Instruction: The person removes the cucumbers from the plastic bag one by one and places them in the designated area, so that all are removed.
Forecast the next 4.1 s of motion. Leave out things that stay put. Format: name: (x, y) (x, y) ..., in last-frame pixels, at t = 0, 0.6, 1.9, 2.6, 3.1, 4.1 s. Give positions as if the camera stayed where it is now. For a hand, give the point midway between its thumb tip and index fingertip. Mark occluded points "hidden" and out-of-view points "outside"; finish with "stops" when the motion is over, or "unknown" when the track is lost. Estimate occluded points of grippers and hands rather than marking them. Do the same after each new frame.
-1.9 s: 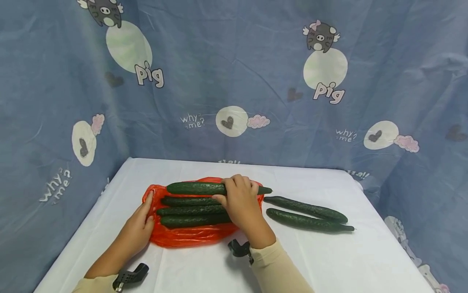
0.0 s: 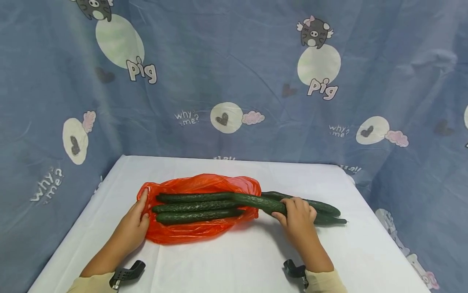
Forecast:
green cucumber: (282, 208) (300, 214) (306, 228) stops
right hand: (270, 207) (290, 213) (293, 227) (288, 216) (267, 215) (206, 206)

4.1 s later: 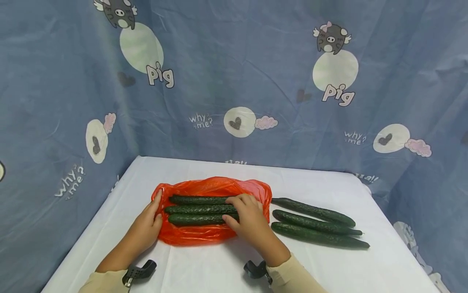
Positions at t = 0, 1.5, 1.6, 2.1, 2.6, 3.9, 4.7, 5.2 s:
green cucumber: (210, 220) (209, 220) (208, 220) (209, 220) (209, 219) (206, 205) (236, 215) (262, 231)
right hand: (217, 209) (190, 220) (190, 221) (191, 221) (190, 222) (186, 208) (215, 219) (238, 231)

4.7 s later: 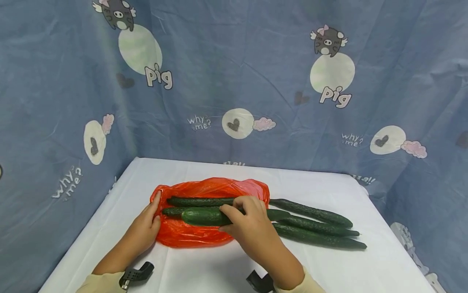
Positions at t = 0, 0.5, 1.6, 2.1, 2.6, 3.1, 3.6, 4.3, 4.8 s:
green cucumber: (234, 216) (261, 231) (316, 247) stops
right hand: (213, 220) (236, 232) (287, 245) (293, 245) (292, 244) (277, 232) (253, 216) (216, 210) (197, 207)

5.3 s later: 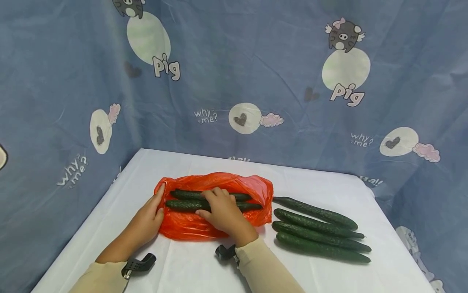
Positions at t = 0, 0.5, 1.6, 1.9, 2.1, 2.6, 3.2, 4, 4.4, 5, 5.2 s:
green cucumber: (213, 206) (213, 206) (213, 211) (212, 211) (213, 208) (212, 205) (205, 204) (210, 195) (228, 187) (254, 182) (266, 179)
right hand: (192, 204) (190, 209) (193, 211) (193, 211) (193, 209) (192, 206) (186, 205) (190, 197) (207, 189) (234, 180) (244, 177)

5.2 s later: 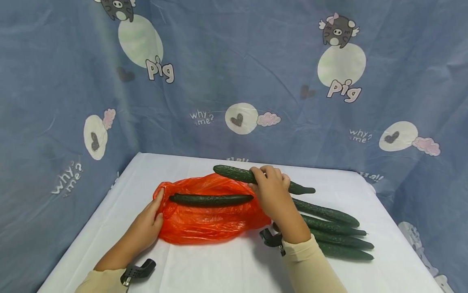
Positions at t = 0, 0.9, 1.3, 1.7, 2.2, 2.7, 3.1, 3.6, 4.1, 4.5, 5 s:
green cucumber: (264, 179) (304, 184) (317, 188) (318, 196) (315, 199) stops
right hand: (242, 177) (282, 180) (294, 184) (293, 192) (292, 194) (290, 192) (286, 188) (268, 176) (229, 186) (205, 191) (198, 196)

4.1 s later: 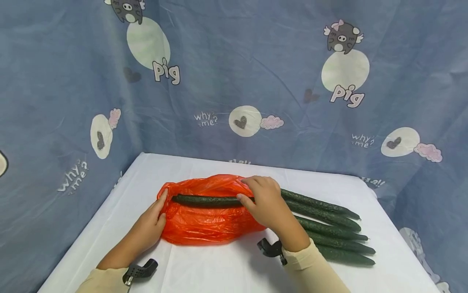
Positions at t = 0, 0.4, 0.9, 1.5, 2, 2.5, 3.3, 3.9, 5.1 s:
green cucumber: (213, 202) (213, 202) (213, 200) (213, 201) (214, 201) (212, 201) (210, 202) (203, 201) (256, 215)
right hand: (232, 187) (208, 192) (201, 196) (199, 203) (200, 203) (199, 205) (198, 208) (193, 205) (247, 215)

